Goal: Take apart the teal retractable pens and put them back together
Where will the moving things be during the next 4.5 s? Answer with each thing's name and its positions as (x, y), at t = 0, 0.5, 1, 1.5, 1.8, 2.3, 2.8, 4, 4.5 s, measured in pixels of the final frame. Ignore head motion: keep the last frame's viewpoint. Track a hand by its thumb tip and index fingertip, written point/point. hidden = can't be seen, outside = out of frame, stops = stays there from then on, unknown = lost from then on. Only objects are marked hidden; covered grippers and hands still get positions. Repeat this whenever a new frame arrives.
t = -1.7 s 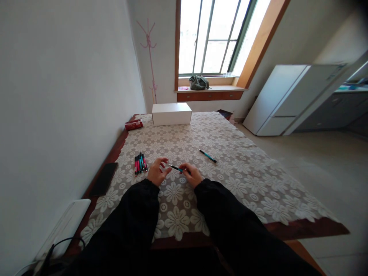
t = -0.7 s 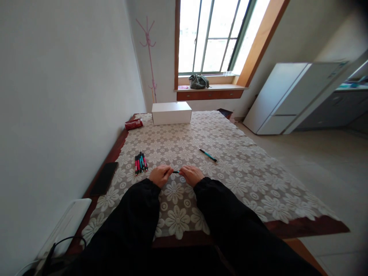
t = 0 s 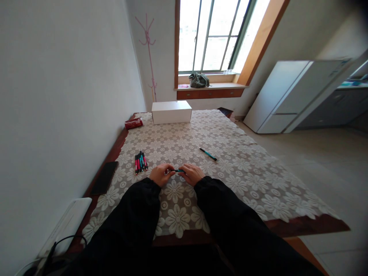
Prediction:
teal retractable pen barrel: (180, 171) (180, 172) (180, 171) (180, 172) (180, 172) (181, 172) (182, 170) (187, 164) (190, 165)
black pen grip section: (174, 170) (173, 172) (174, 172) (173, 172) (173, 173) (173, 173) (172, 170) (166, 166) (168, 166)
left hand: (175, 173)/(173, 172) (175, 175)/(175, 171) (175, 174)/(174, 171) (175, 173)/(173, 174) (175, 175)/(173, 174) (176, 176)/(174, 172) (172, 172)/(174, 171) (166, 169)/(170, 167) (169, 170)/(172, 167)
right hand: (179, 173)/(179, 172) (179, 173)/(179, 172) (179, 173)/(177, 172) (178, 174)/(178, 173) (178, 174)/(177, 173) (179, 174)/(178, 173) (181, 172)/(179, 171) (187, 166)/(182, 166) (188, 168)/(184, 163)

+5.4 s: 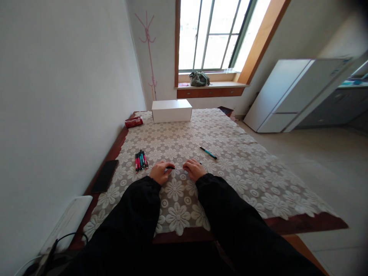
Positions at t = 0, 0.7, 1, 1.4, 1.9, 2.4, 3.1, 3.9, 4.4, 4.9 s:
right hand: (184, 168)/(183, 170) (185, 168)/(183, 170) (185, 167)/(184, 169) (186, 167)/(184, 169) (182, 167)/(183, 168) (182, 172)/(181, 173) (197, 164)/(193, 162) (184, 173)/(183, 173) (188, 170)/(187, 169) (187, 171)/(185, 170)

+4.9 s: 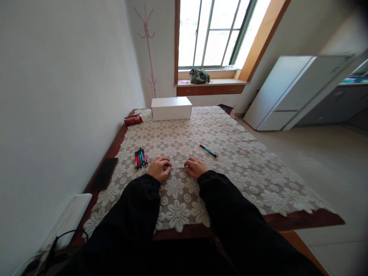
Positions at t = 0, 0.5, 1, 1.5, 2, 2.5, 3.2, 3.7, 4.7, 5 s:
teal retractable pen barrel: hidden hidden (194, 159) (192, 161) (196, 152) (192, 160) (192, 161) (192, 161) hidden hidden
right hand: (186, 168)/(185, 167) (187, 167)/(185, 167) (195, 161)/(192, 158) (194, 161)/(191, 161) (196, 153)/(195, 152) (194, 161)/(191, 160) (193, 162)/(191, 161) (193, 161)/(191, 161) (186, 167)/(186, 168) (186, 167)/(186, 168)

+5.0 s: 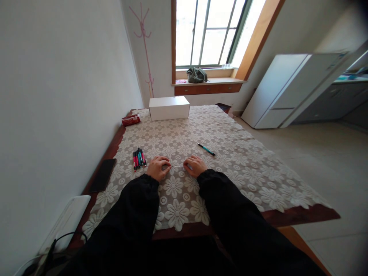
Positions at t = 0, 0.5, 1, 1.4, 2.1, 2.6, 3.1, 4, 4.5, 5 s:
black pen grip section: (164, 166) (164, 166) hidden hidden (165, 164) (168, 165) (169, 166) (170, 166) stops

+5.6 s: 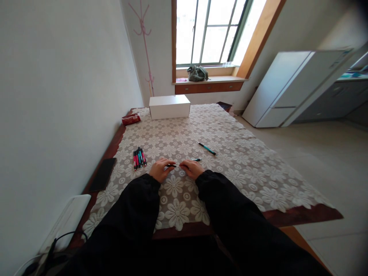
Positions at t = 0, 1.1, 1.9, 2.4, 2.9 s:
teal retractable pen barrel: (195, 160) (188, 162) (181, 167) stops
right hand: (182, 167)/(179, 168) (187, 164)/(185, 164) (180, 169)/(177, 167) stops

